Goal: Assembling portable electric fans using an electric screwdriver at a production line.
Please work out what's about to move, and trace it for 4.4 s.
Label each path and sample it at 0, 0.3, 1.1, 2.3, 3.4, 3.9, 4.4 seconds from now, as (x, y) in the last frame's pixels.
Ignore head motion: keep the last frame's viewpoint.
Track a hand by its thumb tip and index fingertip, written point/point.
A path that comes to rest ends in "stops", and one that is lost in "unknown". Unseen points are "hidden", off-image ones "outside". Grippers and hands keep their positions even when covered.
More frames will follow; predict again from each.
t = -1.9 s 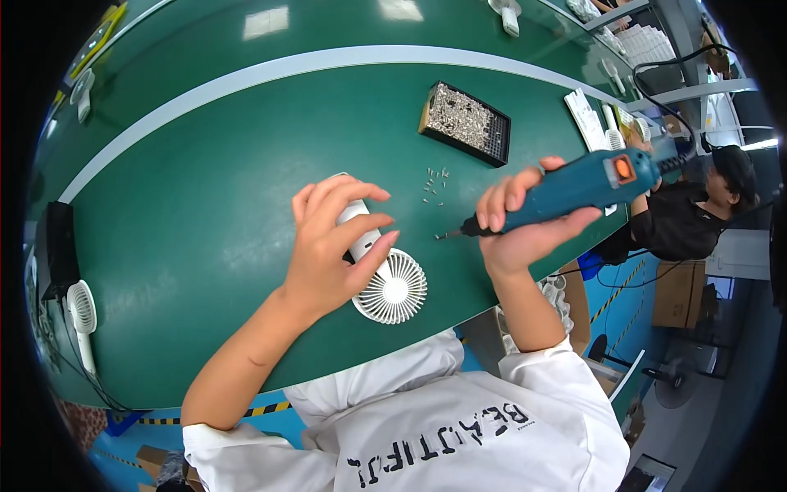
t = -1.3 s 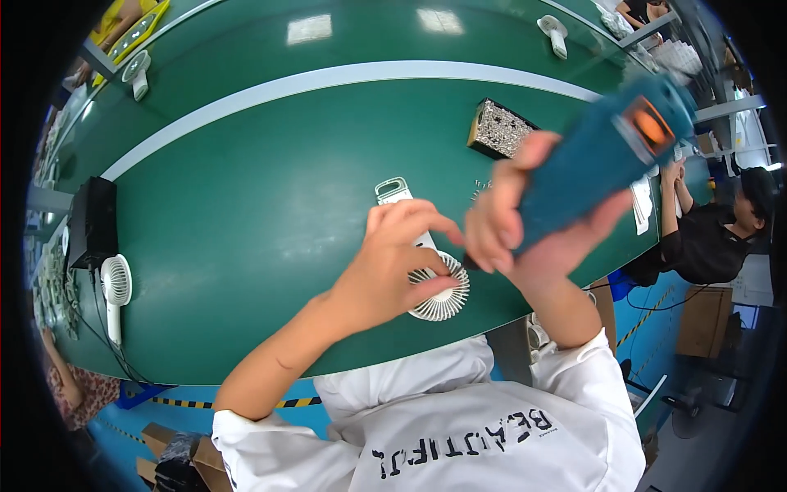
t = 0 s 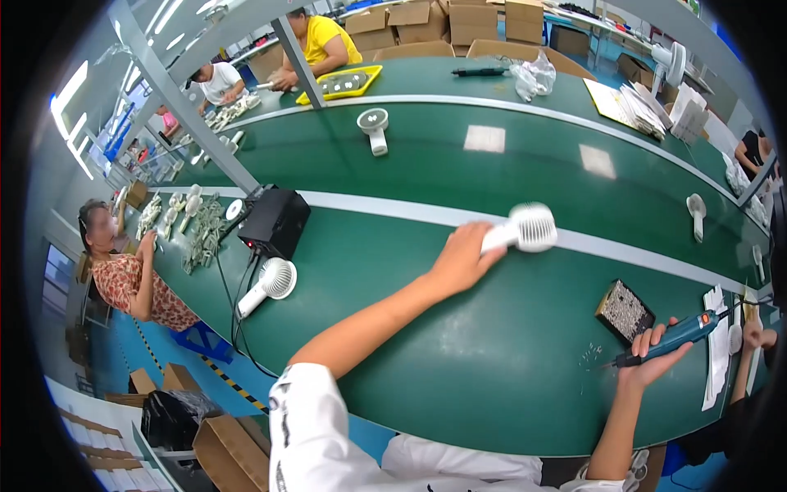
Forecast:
teal electric screwdriver: (670, 339) (671, 353) (676, 347) (664, 341) (664, 392) (676, 393) (675, 388)
white handheld fan: (514, 231) (615, 220) stops
white handheld fan: (374, 129) (374, 129) (514, 378) (555, 385) (546, 389) (550, 395) (546, 397)
left hand: (501, 257)/(493, 232) (442, 152)/(414, 134) (527, 338)/(523, 330) (549, 395)/(552, 388) (550, 362)/(553, 349) (562, 412)/(568, 402) (557, 407)/(565, 401)
right hand: (689, 344)/(673, 319) (688, 357)/(675, 333) (690, 362)/(668, 327) (680, 373)/(629, 322) (678, 412)/(662, 362) (698, 420)/(682, 362) (694, 414)/(674, 356)

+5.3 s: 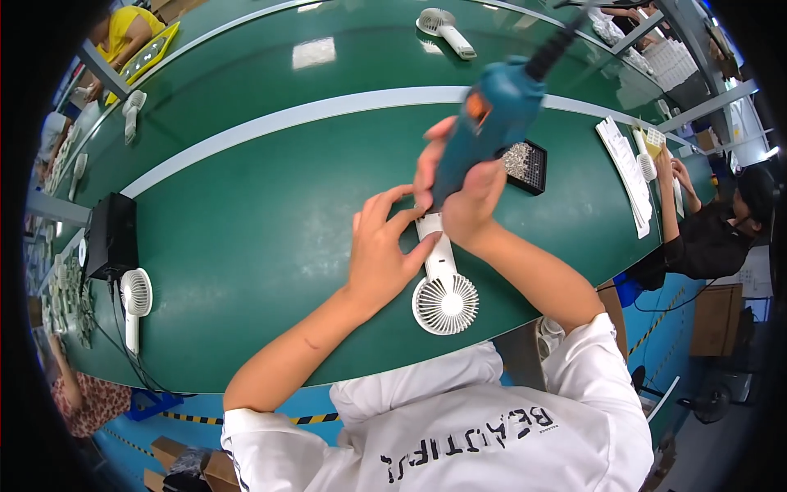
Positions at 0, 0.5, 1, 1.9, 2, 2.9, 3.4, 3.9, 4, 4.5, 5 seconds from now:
teal electric screwdriver: (480, 133) (565, 143) (559, 155) (446, 129) (513, 120) (571, 165) (569, 179) (567, 175) (566, 168) (573, 176) (577, 179)
white handheld fan: (440, 273) (439, 274) (440, 274) (442, 273) (438, 269) (343, 35) stops
white handheld fan: (133, 113) (133, 113) (133, 113) (133, 113) (133, 113) (133, 113) (178, 27) (375, 153) (407, 219) (424, 269) (417, 289)
left hand: (429, 240)/(421, 215) (438, 243)/(437, 224) (436, 243)/(435, 234) (424, 240)/(418, 218) (421, 237)/(423, 212) (276, 80)/(247, 71) (167, 77)/(149, 80) (326, 115)/(323, 116) (367, 145)/(366, 164) (433, 219)/(431, 202) (459, 258)/(459, 245)
right hand: (499, 176)/(432, 130) (617, 157)/(536, 112) (606, 168)/(521, 123) (476, 172)/(420, 126) (548, 151)/(470, 106) (590, 164)/(559, 142) (586, 180)/(554, 162) (594, 174)/(552, 154) (596, 170)/(552, 147) (602, 192)/(548, 153) (622, 193)/(562, 146)

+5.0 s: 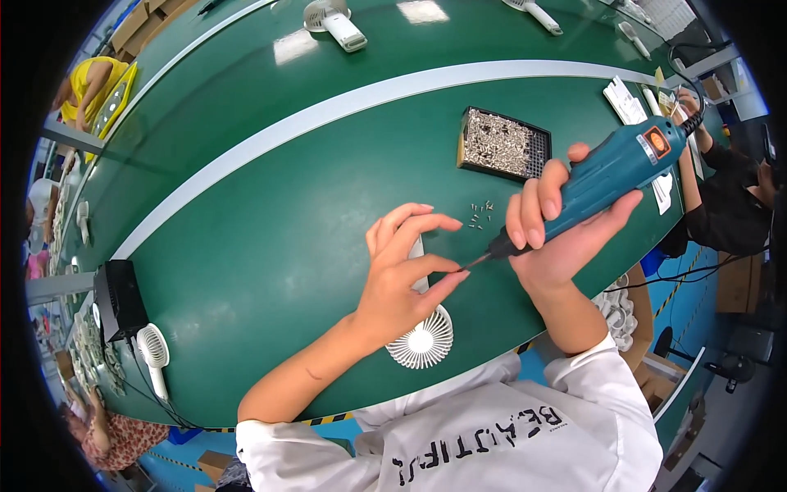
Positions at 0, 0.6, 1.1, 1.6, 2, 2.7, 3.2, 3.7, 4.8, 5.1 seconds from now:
teal electric screwdriver: (590, 184) (569, 166) (549, 147) (536, 144) (521, 161) (580, 155) (595, 181) (564, 183) (569, 133) (592, 172)
left hand: (456, 280)/(453, 269) (422, 254)/(414, 246) (428, 264)/(420, 257) (431, 270)/(422, 263) (421, 251)/(410, 235) (419, 246)/(409, 238) (443, 273)/(434, 256) (429, 278)/(428, 267) (396, 264)/(401, 236) (372, 299)/(382, 270)
right hand: (647, 199)/(569, 142) (632, 205)/(520, 121) (614, 183)/(481, 125) (604, 190)/(443, 147) (553, 244)/(433, 147) (624, 180)/(550, 123) (649, 211)/(558, 137) (624, 222)/(482, 151) (626, 146)/(522, 94) (615, 171)/(576, 149)

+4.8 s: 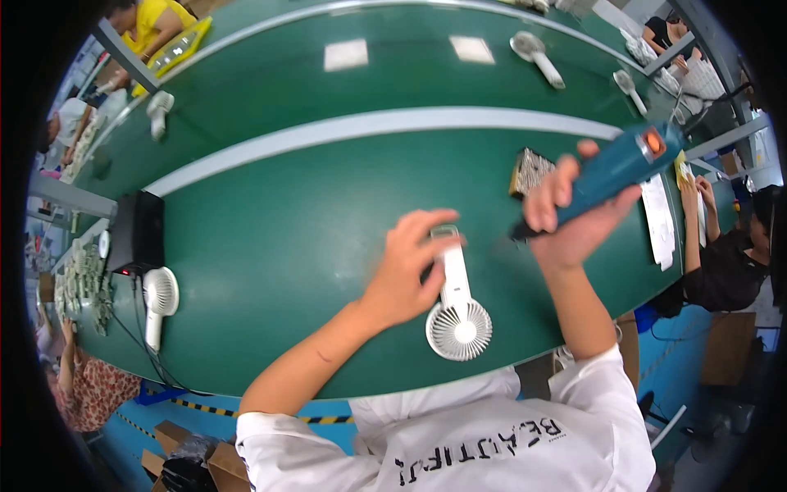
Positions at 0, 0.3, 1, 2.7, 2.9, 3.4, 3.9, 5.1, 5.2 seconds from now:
teal electric screwdriver: (600, 180) (608, 220) (610, 220) (628, 219) (624, 215) (599, 181) (600, 183) (623, 202) (619, 198)
white handheld fan: (456, 298) (472, 312) (531, 52) stops
white handheld fan: (159, 112) (159, 112) (159, 112) (496, 283) (493, 282) stops
left hand: (444, 265)/(456, 242) (414, 294)/(430, 269) (258, 110)/(230, 104) (503, 273)/(501, 258) (497, 274)/(497, 265) (492, 273)/(492, 264) (498, 257)/(496, 230) (499, 264)/(498, 253) (499, 266)/(498, 257)
right hand: (637, 193)/(573, 148) (626, 220)/(598, 199) (624, 220)/(600, 199) (659, 239)/(617, 186) (656, 235)/(610, 182) (634, 218)/(538, 180) (615, 222)/(555, 160) (654, 227)/(592, 172) (649, 222)/(582, 173)

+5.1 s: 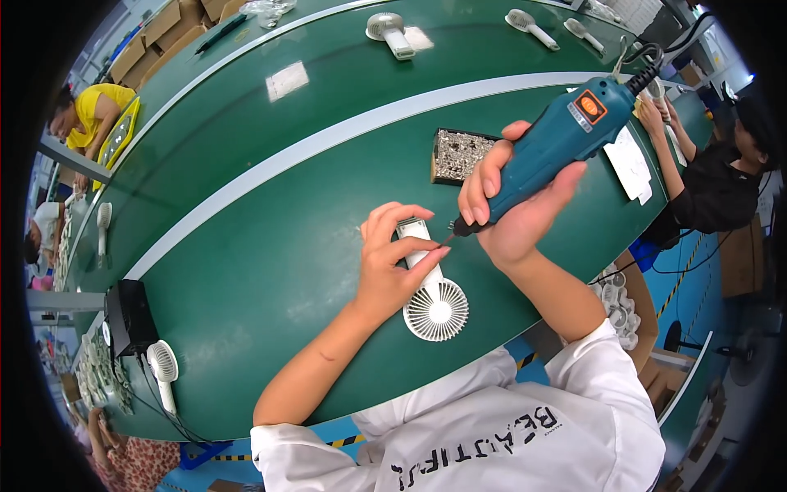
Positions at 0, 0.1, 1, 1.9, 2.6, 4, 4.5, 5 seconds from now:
teal electric screwdriver: (547, 150) (540, 147) (527, 126) (560, 163) (580, 168) (542, 148) (512, 152) (437, 133)
white handheld fan: (429, 280) (430, 281) (399, 296) (295, 57) stops
white handheld fan: (103, 226) (103, 226) (103, 226) (103, 226) (121, 186) (386, 288) (384, 291) (373, 289)
left hand: (441, 255)/(434, 244) (442, 257)/(436, 248) (417, 254)/(423, 227) (257, 151)/(229, 142) (132, 214)/(123, 218) (408, 250)/(399, 229) (419, 264)/(416, 257) (401, 243)/(385, 222)
right hand: (596, 168)/(500, 129) (587, 165)/(487, 134) (567, 142)/(482, 105) (583, 154)/(550, 134) (600, 170)/(567, 148) (582, 166)/(510, 121) (561, 163)/(473, 136) (457, 171)/(396, 127)

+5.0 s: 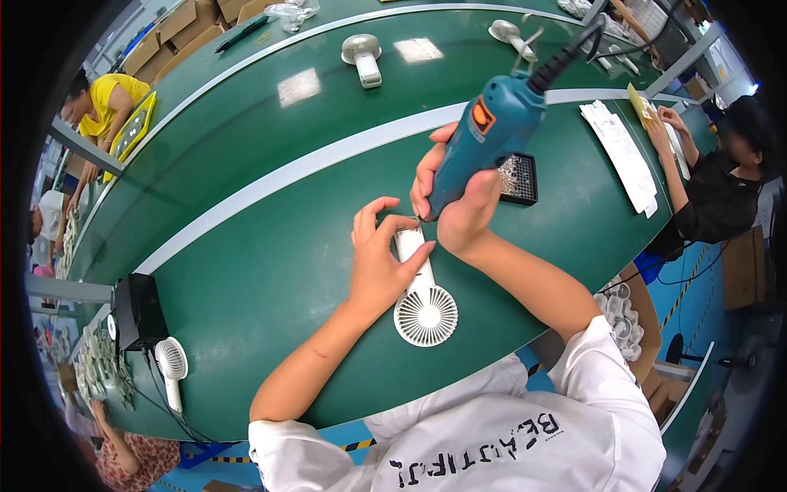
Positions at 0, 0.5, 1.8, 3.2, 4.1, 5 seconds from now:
teal electric screwdriver: (480, 145) (465, 142) (566, 150) (523, 161) (503, 158) (491, 146)
left hand: (427, 248)/(414, 227) (428, 248)/(415, 226) (432, 247)/(422, 231) (430, 269)/(425, 262) stops
right hand: (502, 181)/(436, 137) (483, 176)/(423, 140) (592, 160)/(548, 131) (579, 181)/(478, 139) (554, 180)/(456, 149) (548, 156)/(440, 142)

